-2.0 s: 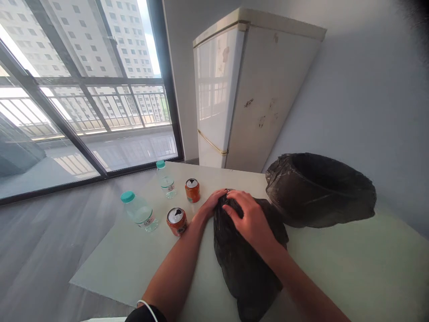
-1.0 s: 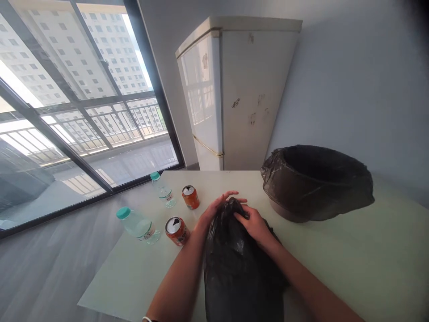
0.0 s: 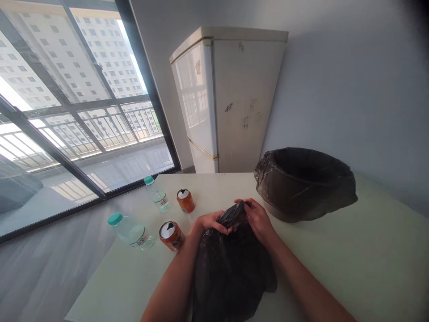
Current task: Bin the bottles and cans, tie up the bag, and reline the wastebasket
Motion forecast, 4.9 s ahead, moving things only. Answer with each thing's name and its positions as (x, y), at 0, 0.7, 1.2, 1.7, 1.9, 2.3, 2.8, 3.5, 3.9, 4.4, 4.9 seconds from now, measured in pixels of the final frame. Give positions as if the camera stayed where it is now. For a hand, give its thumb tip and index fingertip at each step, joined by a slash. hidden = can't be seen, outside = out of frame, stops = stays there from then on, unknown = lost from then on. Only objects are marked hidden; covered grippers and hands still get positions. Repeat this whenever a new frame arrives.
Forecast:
black plastic trash bag: (232, 267) (218, 238) (247, 202) (228, 207) (227, 210) (223, 209) (234, 226) (239, 221) (240, 222) (237, 227) (237, 228)
left hand: (227, 234)/(229, 230) (220, 230)/(225, 231) (221, 225)/(221, 227) (217, 208)/(226, 218) (225, 219)/(228, 218) (221, 225)/(226, 223) (227, 243)/(227, 244) unknown
right hand: (244, 204)/(242, 206) (268, 202)/(268, 208) (303, 202)/(304, 197) (227, 228)/(222, 230) (225, 237)/(220, 240) (231, 219)/(235, 201) (237, 216)/(238, 228) (232, 221)/(230, 219) (241, 213)/(247, 220) (254, 208)/(252, 212) (261, 201)/(257, 218)

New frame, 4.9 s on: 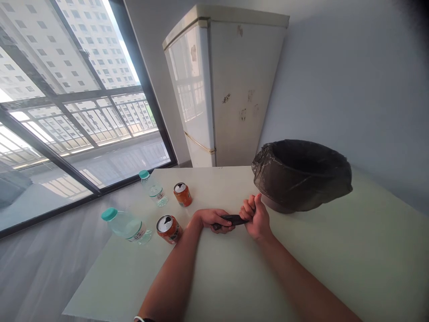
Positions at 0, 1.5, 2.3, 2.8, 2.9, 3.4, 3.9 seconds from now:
black plastic trash bag: (235, 220) (228, 211) (228, 212) (227, 207) (227, 208) (227, 213) (230, 212)
left hand: (232, 226)/(229, 230) (221, 192)/(232, 218) (226, 216)/(233, 212) (225, 209)/(228, 208) (226, 213)/(229, 212) (225, 223)/(225, 220) (228, 209)/(228, 220)
right hand: (259, 193)/(255, 210) (235, 208)/(228, 202) (238, 217)/(231, 197) (231, 206)/(228, 196) (231, 207)/(227, 199) (228, 218)/(224, 207) (232, 206)/(229, 204)

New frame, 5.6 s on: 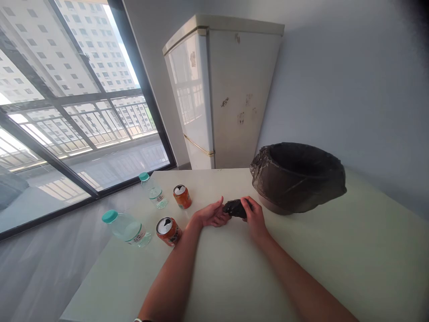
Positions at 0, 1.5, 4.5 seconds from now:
black plastic trash bag: (235, 209) (360, 257) (360, 257)
clear bottle with teal cap: (127, 230) (127, 230) (245, 160)
left hand: (224, 197)/(225, 215) (230, 211)/(218, 217) (229, 219)/(217, 219)
right hand: (242, 199)/(242, 208) (308, 183)/(309, 169) (264, 153)/(269, 136)

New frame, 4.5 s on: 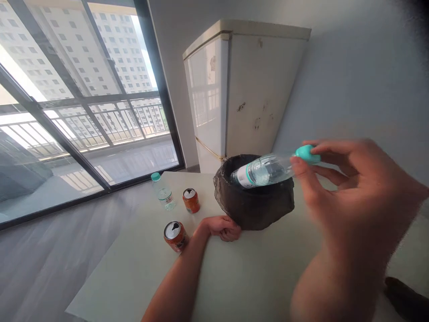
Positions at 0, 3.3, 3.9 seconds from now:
clear bottle with teal cap: (269, 170) (234, 178) (234, 178)
clear bottle with teal cap: (164, 191) (285, 169) (262, 183)
right hand: (297, 164)/(305, 146) (321, 159)/(322, 141) (267, 170)/(265, 166)

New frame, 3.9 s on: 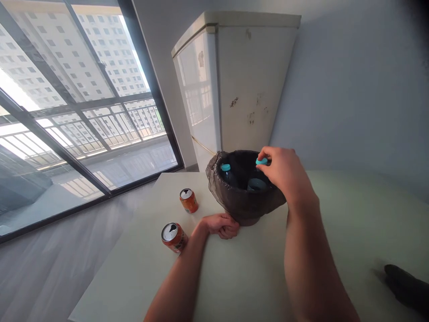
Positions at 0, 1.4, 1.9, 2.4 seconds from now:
clear bottle with teal cap: (258, 180) (243, 176) stops
orange soda can: (174, 237) (171, 239) (168, 239) (216, 169)
right hand: (261, 166)/(260, 162) (170, 242)/(171, 237) (170, 241)/(166, 232) (230, 172)/(237, 142)

